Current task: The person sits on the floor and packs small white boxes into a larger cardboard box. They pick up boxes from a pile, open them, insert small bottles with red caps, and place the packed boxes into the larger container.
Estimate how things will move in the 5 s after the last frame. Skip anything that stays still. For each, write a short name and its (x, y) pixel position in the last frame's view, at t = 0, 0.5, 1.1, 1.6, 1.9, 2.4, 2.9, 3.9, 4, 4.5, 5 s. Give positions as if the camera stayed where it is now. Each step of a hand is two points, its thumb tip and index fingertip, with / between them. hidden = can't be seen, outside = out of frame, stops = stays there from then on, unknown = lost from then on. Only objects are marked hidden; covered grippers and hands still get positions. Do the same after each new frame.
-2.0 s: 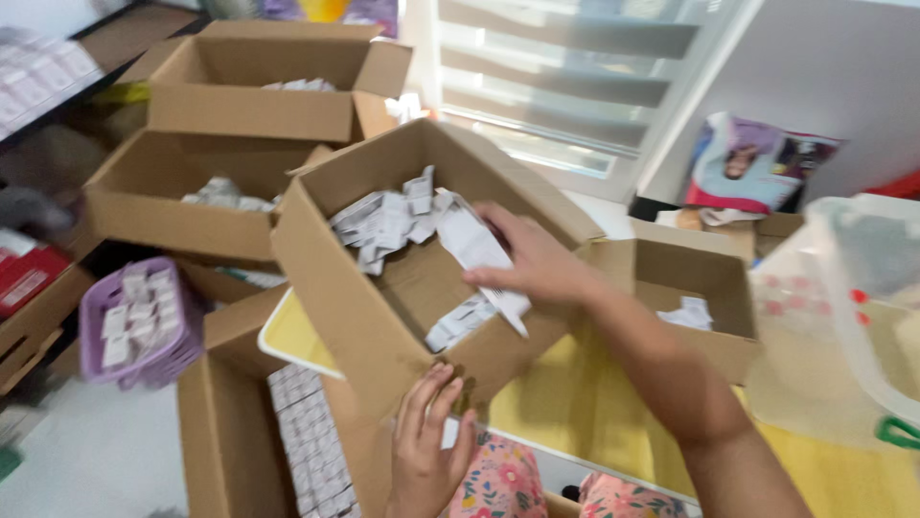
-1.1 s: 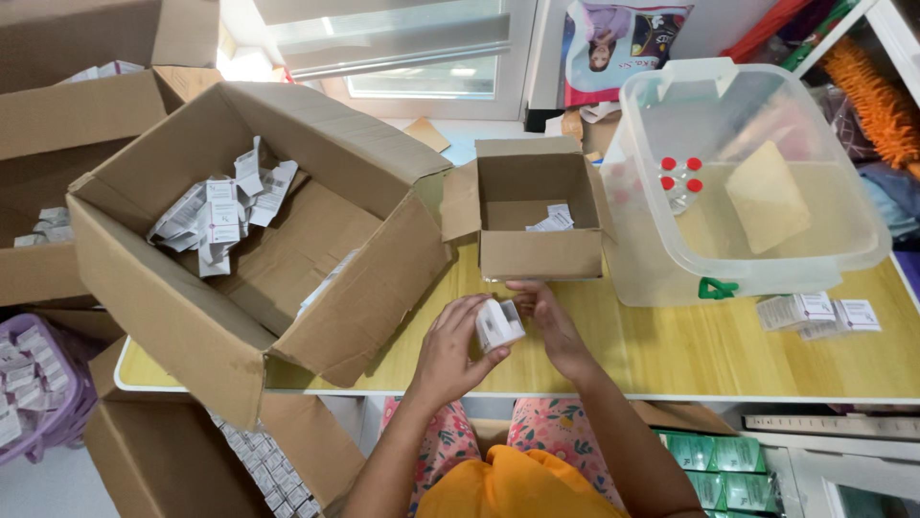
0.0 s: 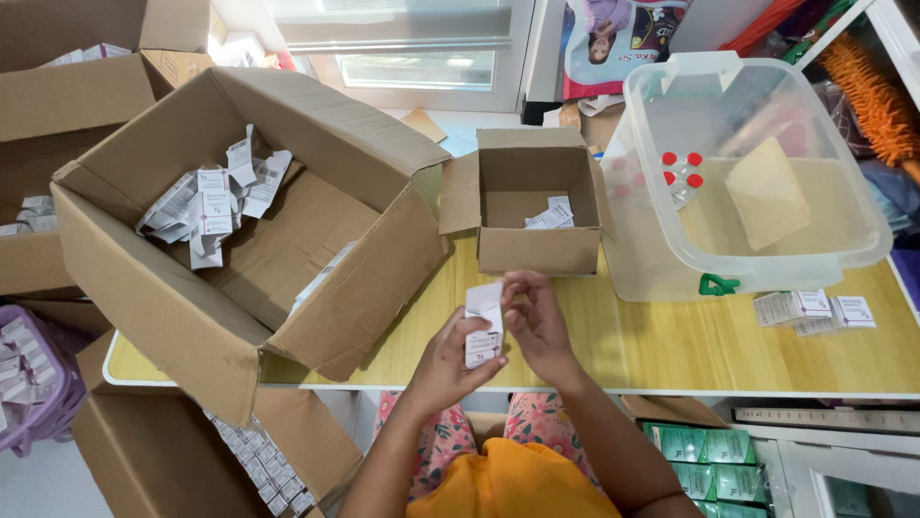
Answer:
small white medicine carton: (484, 327) (483, 340) (493, 327) (534, 340) (525, 319) (528, 313) (479, 316) (458, 307) stops
red-capped glass vial: hidden hidden hidden hidden hidden hidden (593, 261) (497, 317) stops
folded white paper leaflet: hidden hidden hidden hidden hidden hidden hidden hidden hidden (529, 172) (512, 260)
left hand: (503, 361)/(485, 323) (506, 368)/(465, 308) (486, 347)/(456, 322) (543, 360)/(529, 305) (532, 341)/(507, 290) (532, 341)/(511, 300) (489, 338)/(464, 318) (464, 325)/(440, 294) stops
right hand: (506, 310)/(506, 284) (495, 332)/(488, 324) (507, 354)/(511, 309) (562, 361)/(534, 318) (705, 137)/(702, 129) (626, 193)/(629, 186) (614, 282)/(615, 250) (537, 211)/(533, 196) (547, 215)/(538, 207) (550, 171)/(550, 167) (521, 267)/(515, 247)

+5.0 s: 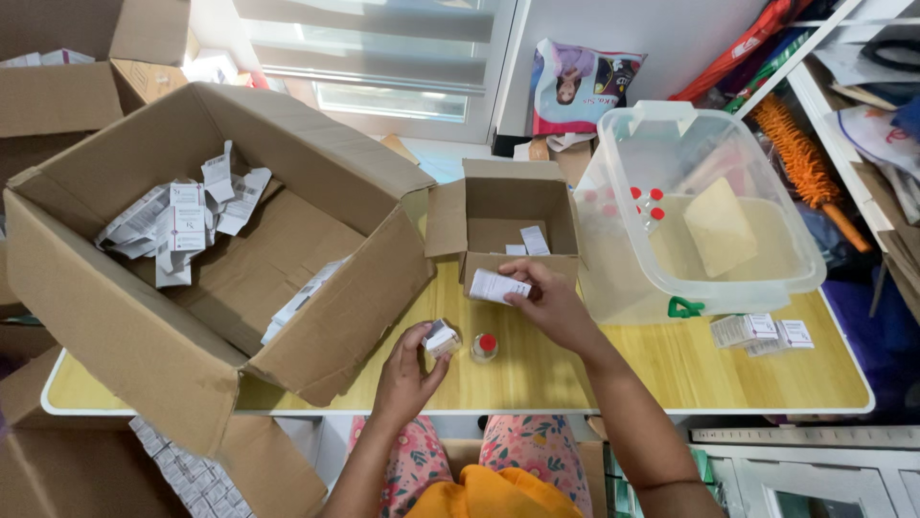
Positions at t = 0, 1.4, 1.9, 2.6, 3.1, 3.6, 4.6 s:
red-capped glass vial: (484, 347) (484, 347) (488, 350) (493, 354) (468, 368) (437, 384) (439, 357)
folded white paper leaflet: (499, 288) (445, 346) hidden hidden hidden hidden hidden
left hand: (446, 356)/(426, 324) (440, 367)/(429, 334) (456, 369)/(429, 340) (456, 365)/(425, 351) (449, 366)/(436, 340) (447, 370)/(437, 340) (449, 368)/(424, 350)
right hand: (508, 295)/(503, 275) (433, 375)/(436, 365) (448, 370)/(449, 329) (485, 349)/(478, 334) (465, 372)/(465, 364) (439, 386)/(438, 366) (435, 358)/(430, 341)

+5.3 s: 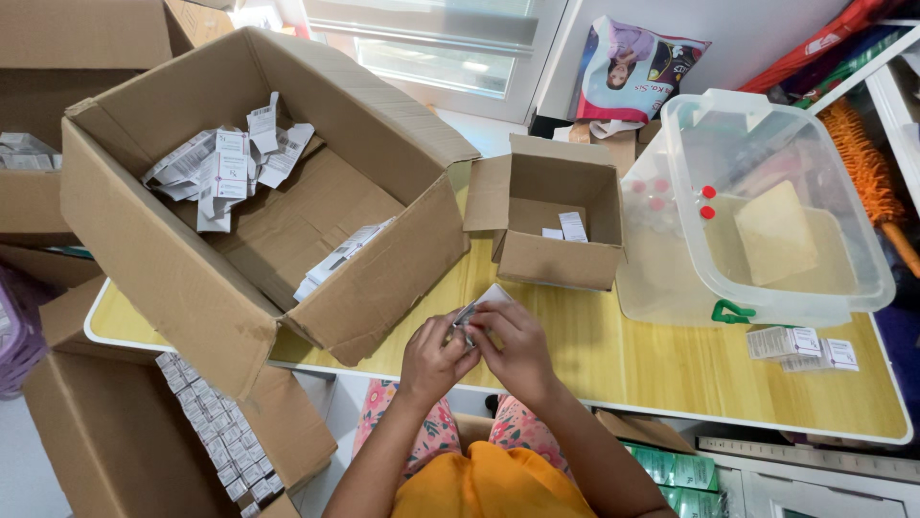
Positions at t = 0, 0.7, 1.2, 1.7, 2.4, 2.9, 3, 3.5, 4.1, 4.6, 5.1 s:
small white medicine carton: (471, 319) (474, 318) (473, 320) (472, 321) (473, 323) (479, 322) (480, 321) (463, 335) (467, 339) (465, 334) (458, 327)
left hand: (476, 345)/(465, 330) (474, 327)/(458, 307) (482, 340)/(462, 301) (481, 340)/(465, 303) (483, 343)/(463, 305) (488, 342)/(451, 325) (489, 343)/(449, 324) (471, 352)/(453, 303) (483, 365)/(476, 339) (476, 357)/(465, 335) (464, 334)/(447, 330)
right hand: (470, 330)/(476, 321) (492, 321)/(499, 296) (477, 331)/(481, 322) (477, 333)/(482, 323) (483, 334)/(474, 326) (502, 326)/(480, 319) (500, 326)/(477, 320) (495, 351)/(478, 336) (492, 348)/(486, 340) (481, 347)/(483, 321) (465, 341)/(471, 315)

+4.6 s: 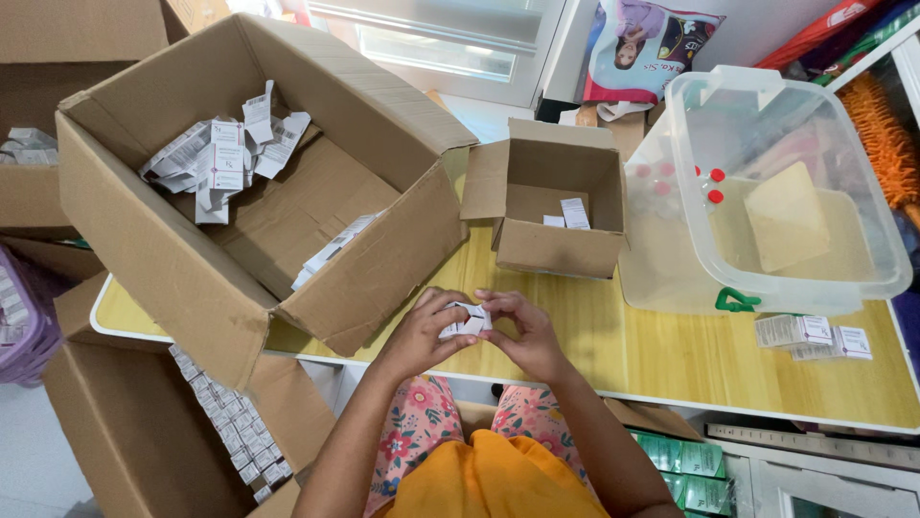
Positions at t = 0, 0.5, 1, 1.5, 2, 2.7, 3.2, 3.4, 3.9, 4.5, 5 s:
small white medicine carton: (466, 321) (459, 314) (455, 324) (455, 325) (455, 323) (482, 302) (805, 394) (875, 378) (851, 350) hidden hidden
large open cardboard box: (264, 189) (264, 189) (264, 189) (264, 189) (264, 189) (264, 189) (264, 189) (264, 189) (264, 189) (268, 205) (293, 200)
left hand: (476, 344)/(466, 322) (465, 321)/(447, 317) (469, 335)/(451, 310) (464, 343)/(448, 307) (465, 343)/(449, 298) (464, 367)/(450, 296) (460, 331)/(458, 291) (468, 330)/(471, 296) (464, 323)/(465, 292) (326, 290)/(308, 256) (313, 289)/(304, 284)
right hand: (481, 334)/(484, 308) (466, 328)/(471, 302) (465, 346)/(462, 321) (462, 348)/(462, 325) (453, 339)/(462, 318) (463, 330)/(485, 309) (793, 390)/(831, 403) (874, 378)/(904, 375) (825, 357)/(864, 343) (400, 257)/(390, 239) (250, 188)/(223, 173)

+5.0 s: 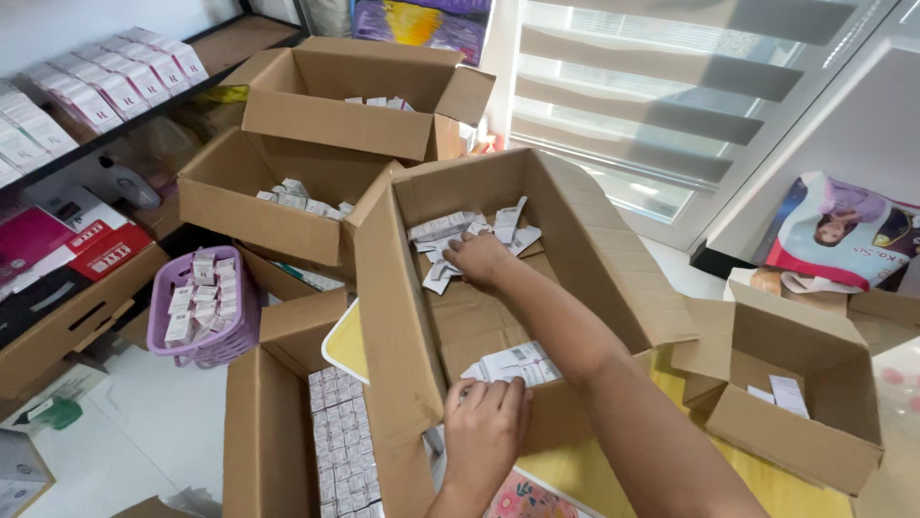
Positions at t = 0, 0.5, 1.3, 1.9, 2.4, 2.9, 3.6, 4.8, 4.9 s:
small white medicine carton: (463, 253) (628, 293) (685, 477) (691, 479) (685, 498) (683, 488) (667, 451) (652, 449) (652, 449)
large open cardboard box: (503, 295) (514, 291) (544, 307) stops
small open cardboard box: (791, 386) (791, 386) (791, 386) (791, 386) (791, 386) (791, 386) (791, 386) (804, 397) (807, 398)
left hand: (527, 393)/(519, 385) (633, 414)/(570, 336) (680, 503)/(679, 454) (687, 503)/(668, 452) (688, 512)/(666, 454) (679, 500)/(670, 463) (664, 496)/(654, 474) (758, 435)/(769, 406) (751, 436)/(761, 418)
right hand: (462, 269)/(447, 252) (661, 308)/(655, 289) (717, 494)/(719, 473) (707, 495)/(705, 481) (720, 489)/(724, 482) outside/(716, 494) outside outside outside

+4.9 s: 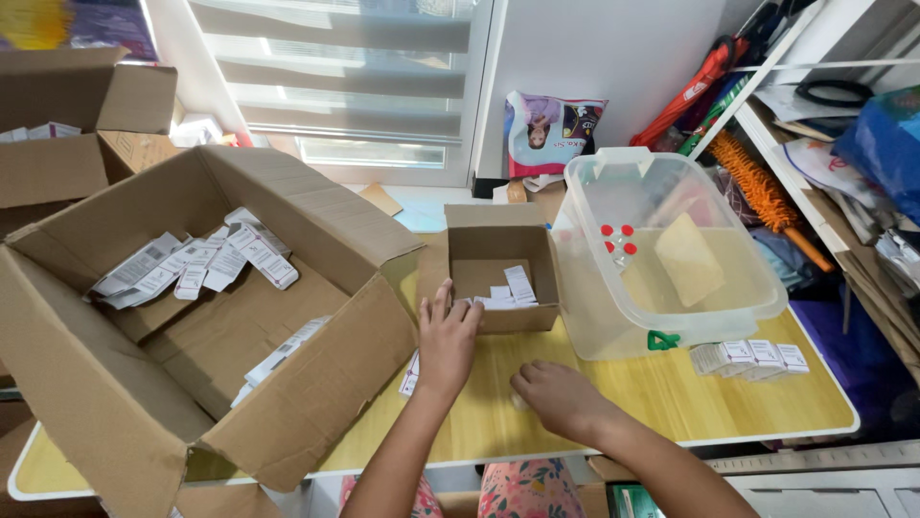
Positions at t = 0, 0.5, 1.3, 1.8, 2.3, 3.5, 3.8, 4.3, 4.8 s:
small white medicine carton: (411, 376) (411, 376) (426, 351) (428, 373) (430, 379) (430, 388) (428, 397) (424, 395) (419, 379)
red-capped glass vial: (520, 397) (527, 385) (527, 385) (525, 384) (523, 383) (439, 371) (435, 376) (430, 383) (428, 386)
folded white paper leaflet: (519, 283) (506, 292) (528, 336) (517, 389) (512, 391) (433, 376) (415, 391) (411, 386) (397, 404)
left hand: (477, 321)/(477, 303) (474, 345)/(482, 331) (444, 379)/(424, 338) (438, 396)/(421, 370) (434, 404)/(452, 381) (440, 411)/(456, 411) (436, 411)/(454, 407) (427, 417)/(452, 408) (402, 424)/(409, 408)
right hand: (539, 399)/(518, 385) (521, 279)/(516, 269) (531, 333)/(531, 310) (521, 392)/(522, 369) (512, 398)/(519, 380) (428, 378)/(427, 361) (417, 396)/(411, 378) (410, 397)/(416, 376) (402, 407)/(406, 394)

